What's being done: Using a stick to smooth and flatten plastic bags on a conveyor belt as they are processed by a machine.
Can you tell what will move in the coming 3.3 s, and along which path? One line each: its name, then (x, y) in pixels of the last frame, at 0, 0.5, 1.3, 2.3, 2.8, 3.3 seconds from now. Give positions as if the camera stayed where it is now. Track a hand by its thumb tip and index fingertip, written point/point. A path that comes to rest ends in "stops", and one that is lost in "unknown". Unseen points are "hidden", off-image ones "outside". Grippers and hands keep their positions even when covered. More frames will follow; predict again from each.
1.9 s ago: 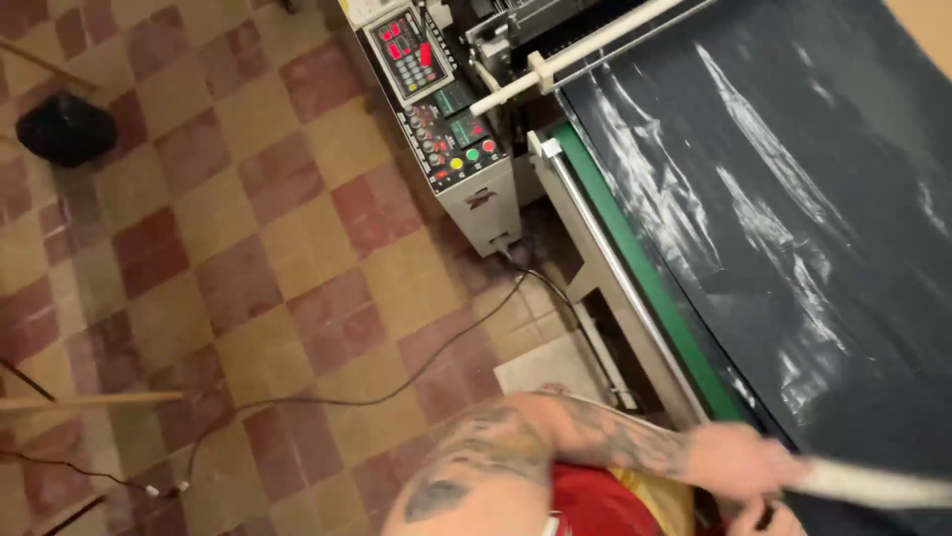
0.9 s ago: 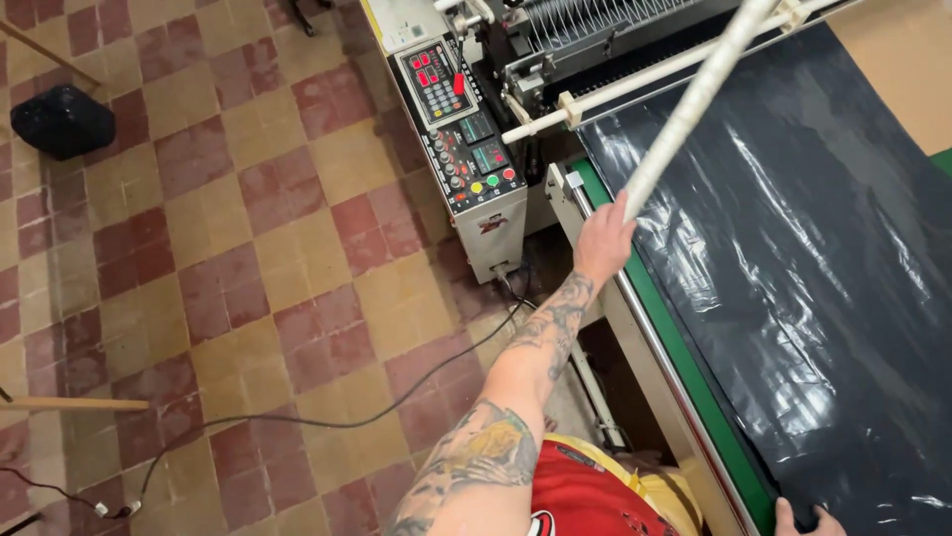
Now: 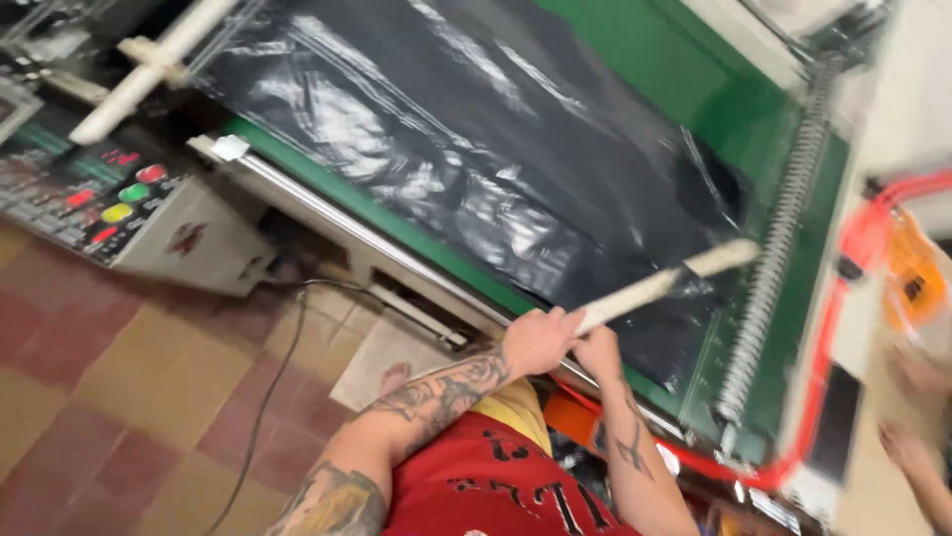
long white wrapped stick: (632, 295) (358, 80) (329, 70) (329, 55) (298, 100) (294, 102)
left hand: (573, 344)/(583, 310) (373, 191)/(346, 162) (344, 184)/(315, 158) (348, 187)/(320, 160) (326, 225)/(316, 234) (321, 200)/(314, 185)
right hand: (568, 339)/(571, 332) (575, 316)/(596, 306) (551, 337)/(562, 375) (545, 338)/(561, 381) (535, 366)/(540, 372) (549, 360)/(562, 372)

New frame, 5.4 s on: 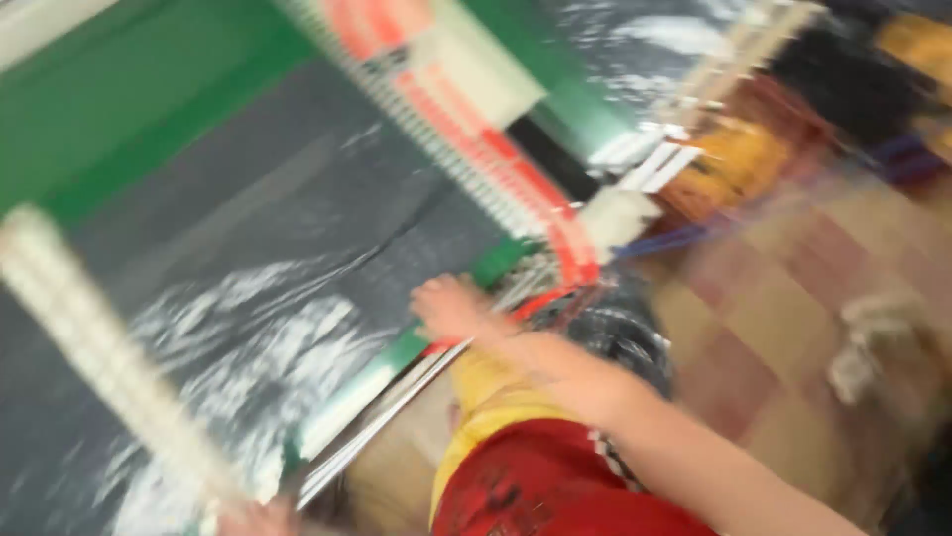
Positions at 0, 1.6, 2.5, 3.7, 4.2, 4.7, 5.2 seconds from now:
long white wrapped stick: (126, 380) (47, 526) (311, 341) outside (293, 354) (281, 347) outside
left hand: (303, 453)/(272, 515) outside (374, 402)/(353, 384) outside (303, 389)/(343, 379) (338, 413)/(305, 398) outside

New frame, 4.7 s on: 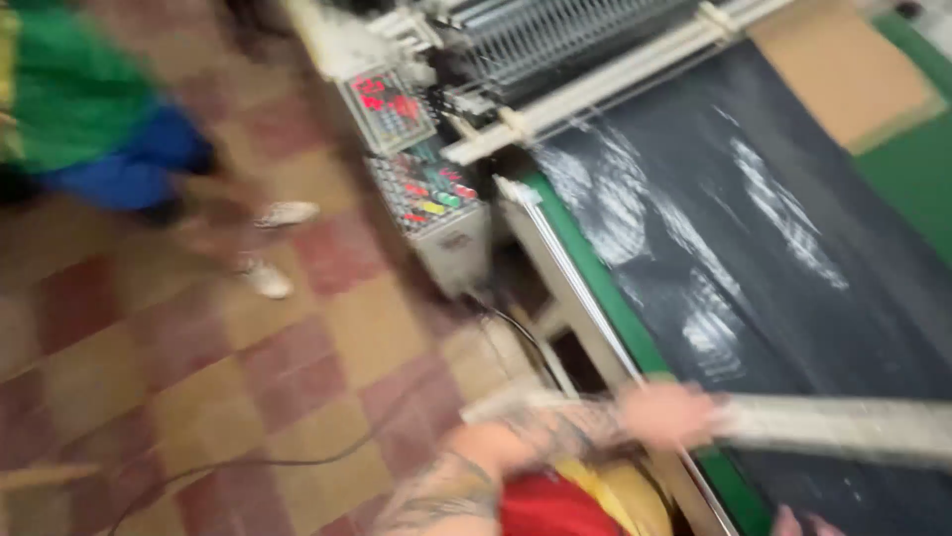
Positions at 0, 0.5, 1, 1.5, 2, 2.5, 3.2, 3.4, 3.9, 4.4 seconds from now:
long white wrapped stick: (818, 424) (616, 140) (719, 258) (821, 488) (624, 176) (687, 195) (922, 509) (858, 389) (630, 157) (804, 338)
left hand: (713, 440)/(730, 409) (593, 233)/(579, 204) (645, 322)/(651, 291) (726, 486)/(765, 463) (597, 242)/(589, 211) (621, 280)/(620, 248) (741, 503)/(776, 475) (709, 426)/(729, 396) (598, 246)/(590, 218) (702, 411)/(711, 373)
right hand: (723, 510)/(747, 508) (761, 522)/(799, 521) (759, 518)/(790, 515) (782, 527)/(798, 525) (755, 518)/(789, 518) (761, 516)/(788, 518) (779, 517)/(786, 526) (797, 523)/outside (751, 512)/(785, 516) (766, 521)/(791, 519)

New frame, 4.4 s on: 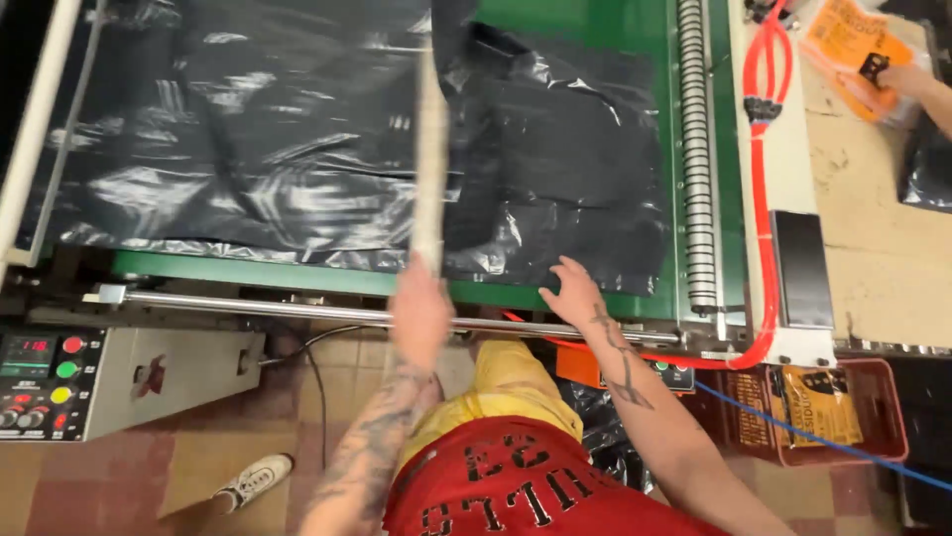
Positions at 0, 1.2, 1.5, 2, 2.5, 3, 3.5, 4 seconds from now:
long white wrapped stick: (430, 171) (115, 182) (203, 157) (581, 237) (404, 180) (119, 165) (508, 253) (519, 224)
left hand: (439, 284)/(415, 256) (221, 266)/(170, 259) (278, 275)/(237, 259) (535, 312)/(534, 277) (385, 282)/(370, 252) (231, 263)/(182, 256) (514, 306)/(499, 276) (485, 302)/(480, 270)

